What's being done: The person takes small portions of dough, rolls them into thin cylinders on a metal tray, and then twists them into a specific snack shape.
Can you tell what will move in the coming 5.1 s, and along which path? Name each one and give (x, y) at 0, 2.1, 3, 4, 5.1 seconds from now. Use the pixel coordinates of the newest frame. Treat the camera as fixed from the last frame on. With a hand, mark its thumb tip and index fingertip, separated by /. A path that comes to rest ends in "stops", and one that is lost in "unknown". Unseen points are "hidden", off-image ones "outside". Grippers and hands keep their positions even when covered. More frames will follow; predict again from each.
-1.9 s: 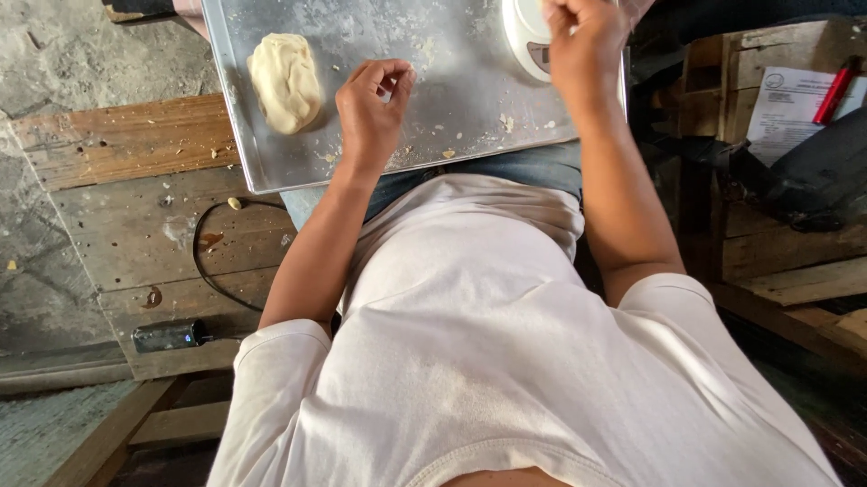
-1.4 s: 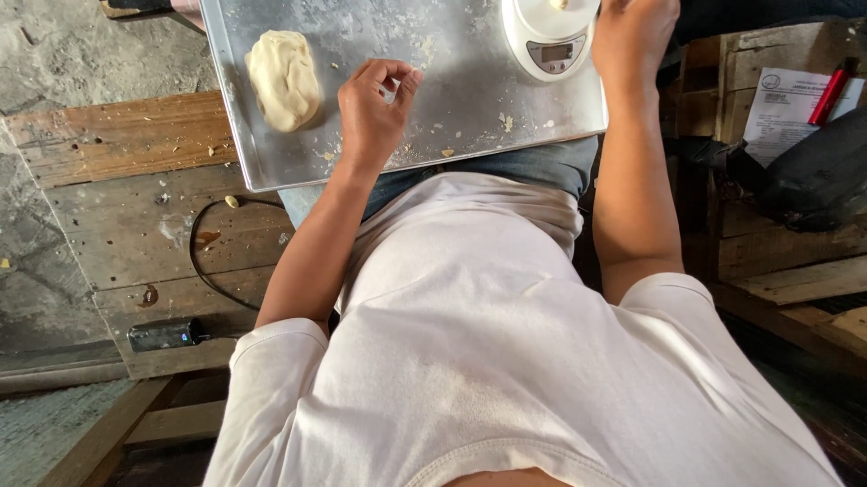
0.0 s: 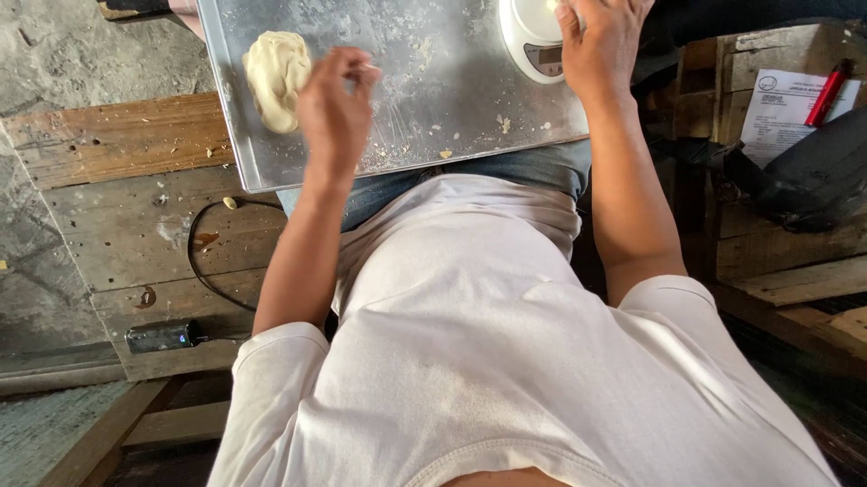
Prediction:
large lump of dough: (276, 80) (287, 57) hidden (289, 64) (281, 76)
left hand: (371, 66)/(366, 58) (309, 37)/(298, 37) (296, 29)/(294, 30) (283, 17)/outside (394, 64)/(378, 19)

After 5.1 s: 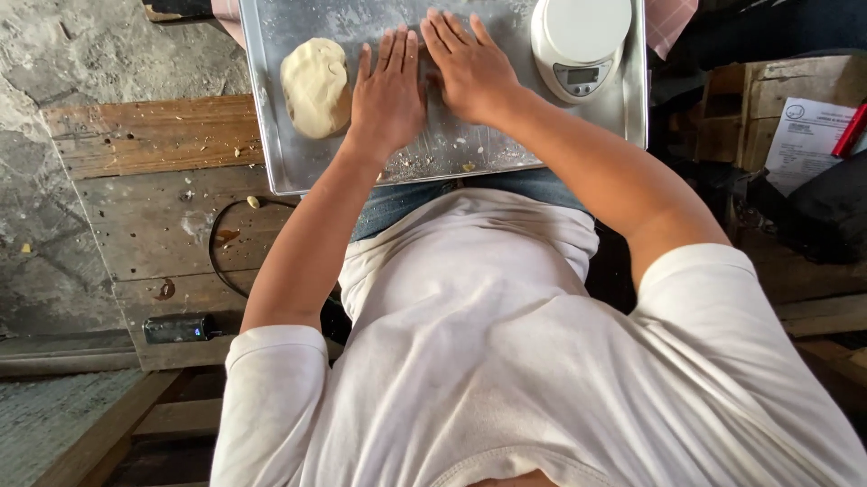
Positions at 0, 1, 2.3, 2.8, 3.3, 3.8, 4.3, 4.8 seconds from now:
left hand: (426, 81)/(414, 37) (445, 110)/(437, 67) (442, 107)/(440, 64) (440, 103)/(440, 63) (440, 112)/(441, 64) stops
right hand: (440, 76)/(426, 28) (457, 98)/(439, 52) (448, 105)/(449, 55) (455, 100)/(456, 54) (459, 109)/(464, 64) (460, 118)/(470, 68) (461, 115)/(474, 68) (459, 112)/(476, 65)

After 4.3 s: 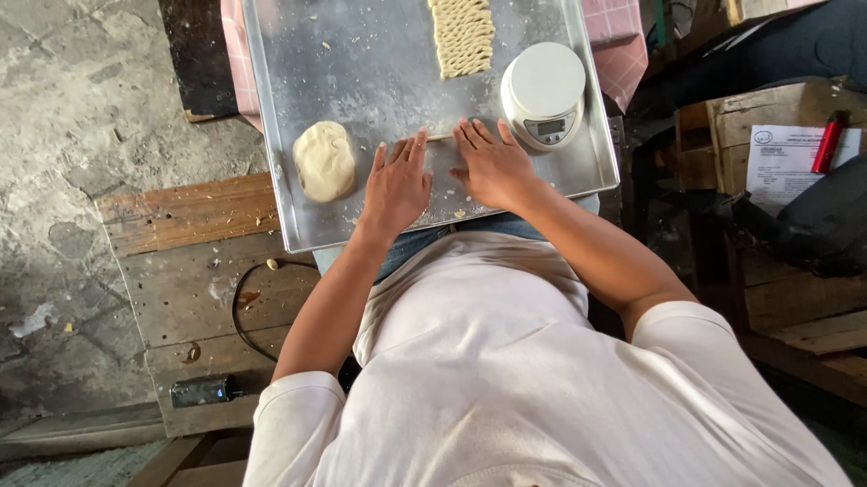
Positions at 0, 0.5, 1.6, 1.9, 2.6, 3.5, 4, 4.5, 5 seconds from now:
small piece of dough: (439, 135) (441, 137) (440, 144) (442, 148) (445, 148) (443, 154) (444, 158) (453, 163) (448, 172)
left hand: (428, 176)/(423, 133) (429, 177)/(423, 132) (414, 163)/(414, 128) (418, 176)/(414, 140) (405, 162)/(406, 153) (432, 170)/(430, 164) (433, 168)/(443, 151) (438, 153)/(444, 157) (433, 175)/(432, 174)
right hand: (449, 172)/(457, 134) (447, 170)/(459, 131) (467, 169)/(467, 134) (468, 172)/(469, 135) (484, 150)/(483, 146) (459, 159)/(456, 161) (439, 176)/(452, 171) (471, 174)/(465, 174) (467, 173)/(466, 166)

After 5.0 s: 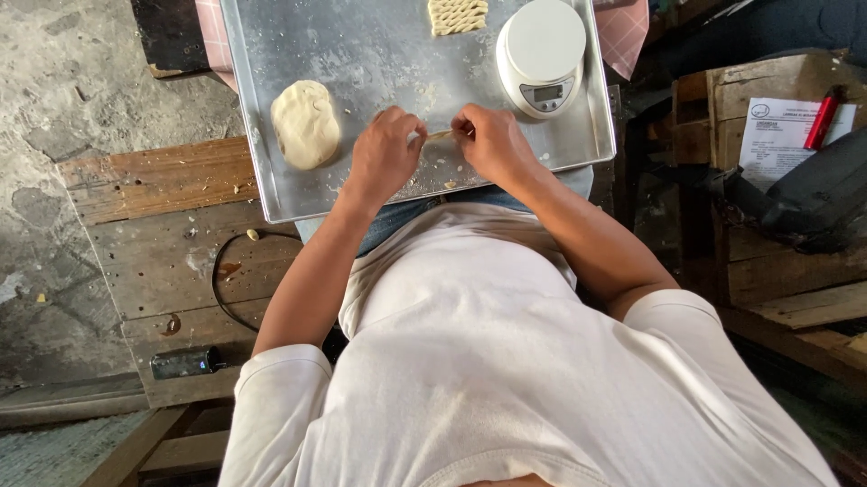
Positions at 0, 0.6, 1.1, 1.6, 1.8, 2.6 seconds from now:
left hand: (421, 138)/(421, 137) (414, 131)/(413, 129) (420, 125)/(428, 114) (424, 141)/(417, 140) stops

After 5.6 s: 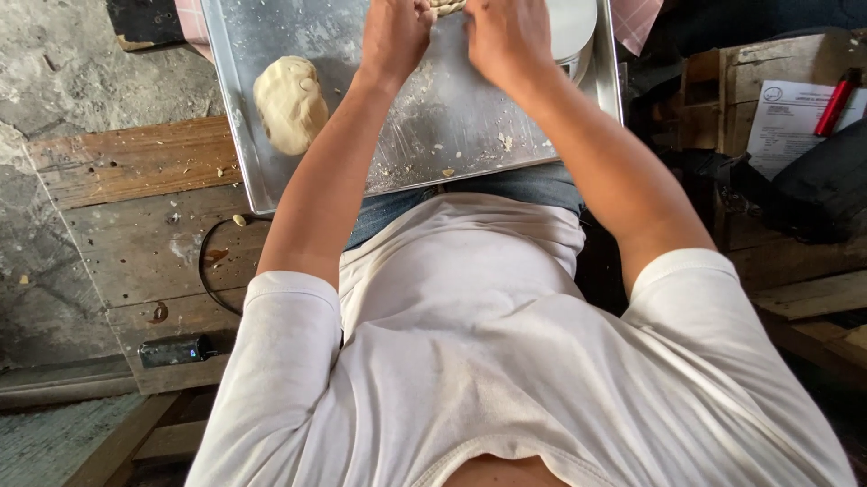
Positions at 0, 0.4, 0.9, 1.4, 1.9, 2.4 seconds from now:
large lump of dough: (290, 103) (290, 103) (290, 103) (296, 101) (291, 103) (247, 102)
left hand: (416, 17)/(409, 17) (437, 11)/outside (351, 104)/(301, 50) (317, 84)/(291, 59) (303, 80)/(290, 65) (288, 79)/(246, 61)
right hand: (468, 24)/(477, 27) (426, 151)/(433, 137) (429, 163)/(430, 161) (430, 161)/(429, 162) (413, 196)/(415, 178) (413, 193)/(416, 173)

